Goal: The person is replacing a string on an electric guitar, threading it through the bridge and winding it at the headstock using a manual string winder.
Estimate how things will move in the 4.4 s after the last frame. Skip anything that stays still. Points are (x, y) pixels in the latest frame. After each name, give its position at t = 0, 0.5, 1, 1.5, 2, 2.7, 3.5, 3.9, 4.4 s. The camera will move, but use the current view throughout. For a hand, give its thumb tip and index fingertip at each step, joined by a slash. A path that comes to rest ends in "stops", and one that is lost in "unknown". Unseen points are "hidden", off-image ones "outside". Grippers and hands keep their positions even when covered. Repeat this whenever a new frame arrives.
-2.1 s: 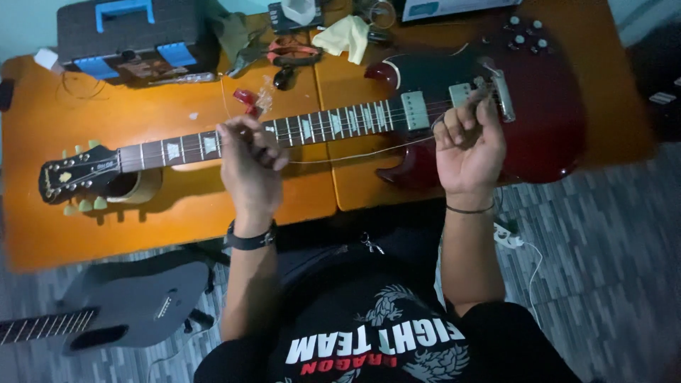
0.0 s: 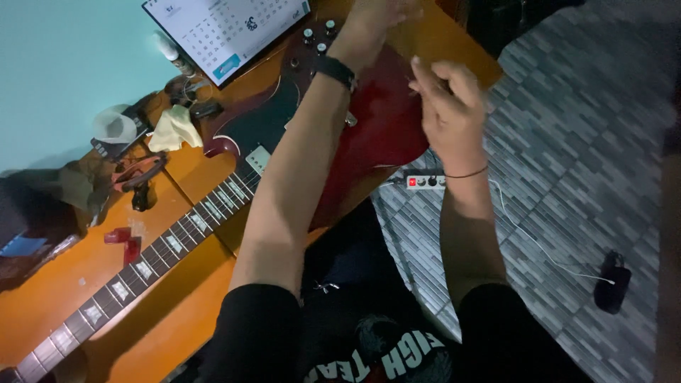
thin metal guitar string: (413, 59) (359, 87) (366, 86) (369, 100) (365, 100) (362, 103) (357, 106) (357, 105) (341, 113)
right hand: (422, 76)/(413, 62) (370, 86)/(361, 81) (360, 90)/(362, 88) (362, 97)/(363, 96) (355, 100)/(357, 96) (361, 108)/(349, 102) (374, 108)/(360, 112) (376, 107)/(365, 108) (370, 96)/(362, 98)

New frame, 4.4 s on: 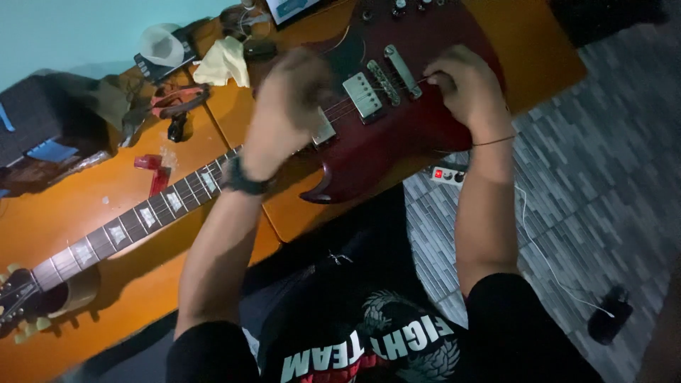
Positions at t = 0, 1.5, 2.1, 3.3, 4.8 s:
thin metal guitar string: (410, 85) (244, 152) (256, 101) (235, 159) (153, 227)
left hand: (310, 90)/(328, 86) (125, 153)/(137, 142) (334, 103)/(337, 103) (200, 161)/(205, 163) (20, 308)/(20, 309)
right hand: (439, 73)/(431, 74) (329, 128)/(317, 131) (399, 96)/(392, 82) (351, 127)/(344, 121) (63, 278)/(44, 290)

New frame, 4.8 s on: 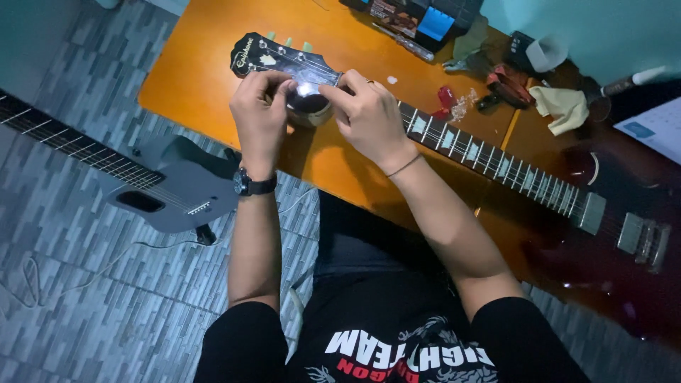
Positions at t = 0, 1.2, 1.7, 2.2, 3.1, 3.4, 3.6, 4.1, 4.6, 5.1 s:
thin metal guitar string: (447, 149) (477, 183) (471, 178) (461, 165) (450, 149) (453, 150) (453, 149) (453, 149) (458, 151) (458, 153)
left hand: (291, 80)/(291, 81) (279, 84)/(282, 82) (283, 85)/(288, 80) (286, 85)/(290, 80) (271, 85)/(273, 86) (268, 83)/(270, 86) (270, 83)/(270, 83) (283, 77)/(285, 81) stops
right hand: (337, 98)/(322, 91) (313, 70)/(316, 68) (309, 72)/(312, 70) (305, 71)/(310, 68) (312, 92)/(304, 77) (303, 95)/(301, 80) (294, 90)/(302, 80) (298, 89)/(297, 79) (373, 112)/(358, 98) (361, 90)/(355, 92)

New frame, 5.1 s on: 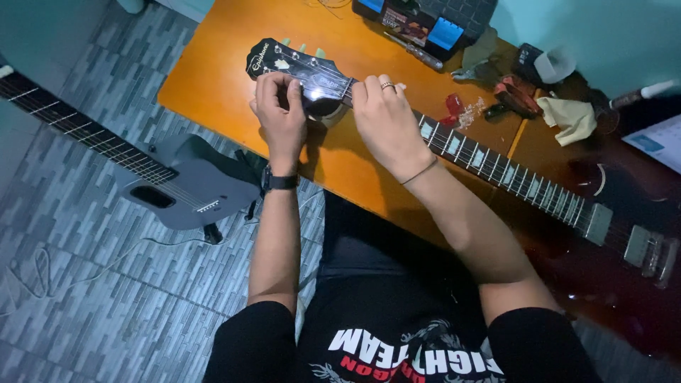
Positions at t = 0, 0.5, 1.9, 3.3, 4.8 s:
thin metal guitar string: (460, 160) (452, 155) (483, 171) (467, 167) (452, 160)
red plastic string winder: (452, 109) (452, 109) hidden (317, 136) (280, 126)
left hand: (294, 82)/(295, 87) (291, 83)/(292, 90) (295, 105)/(291, 100) (321, 146)/(302, 120) (280, 126)/(278, 129)
right hand: (367, 96)/(361, 98) (351, 101)/(353, 101) (395, 73)/(393, 61) (366, 120)/(360, 76) (315, 111)/(302, 76)

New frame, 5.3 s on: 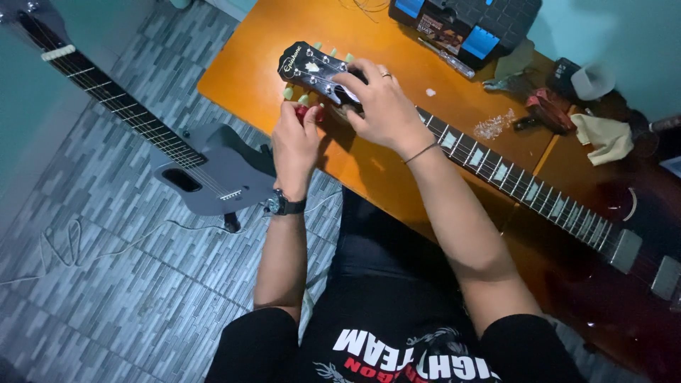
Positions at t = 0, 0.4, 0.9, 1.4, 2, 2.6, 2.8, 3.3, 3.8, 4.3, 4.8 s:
thin metal guitar string: (484, 171) (482, 172) (483, 171) (483, 169) (482, 169) (483, 172) (494, 179) (487, 172) (488, 177) (485, 174) (501, 186)
red plastic string winder: (310, 113) (319, 115) (325, 118) (317, 116) (320, 116) (321, 114) (313, 113) (314, 110) (322, 117) (323, 117) (440, 151)
left hand: (314, 106)/(305, 111) (319, 123)/(315, 120) (337, 134)/(333, 134) (318, 130)/(317, 138) (324, 134)/(320, 141) (325, 121)/(323, 119) (301, 110)/(300, 112) (310, 112)/(309, 111) (340, 130)/(335, 127) (344, 141)/(339, 117) (434, 182)/(459, 168)
right hand: (346, 108)/(334, 81) (325, 77)/(327, 79) (331, 76)/(336, 79) (329, 76)/(336, 78) (329, 77)/(336, 80) (334, 77)/(339, 76) (334, 80)/(337, 77) (335, 78)/(339, 76) (345, 88)/(343, 76) (483, 171)/(486, 162) (483, 181)/(485, 174)

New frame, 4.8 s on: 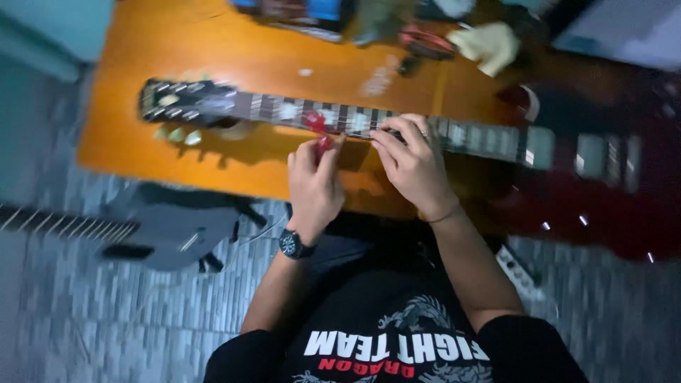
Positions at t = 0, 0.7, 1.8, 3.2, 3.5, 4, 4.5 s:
thin metal guitar string: (404, 136) (409, 139) (409, 139) (409, 139) (399, 131) (393, 125) (392, 124)
red plastic string winder: (319, 132) (571, 155) (598, 150) (267, 150) (194, 155) (193, 152) (201, 141)
left hand: (329, 163)/(344, 140) (561, 166)/(560, 165) (580, 167)/(589, 160) (280, 157)/(258, 148) (179, 155)/(191, 157) (181, 147)/(193, 157) (183, 137)/(195, 150)
right hand: (376, 142)/(374, 134) (625, 182)/(627, 174) (619, 188)/(624, 173) (278, 151)/(276, 132) (225, 139)/(220, 122) (235, 121)/(222, 109) (233, 121)/(222, 106)

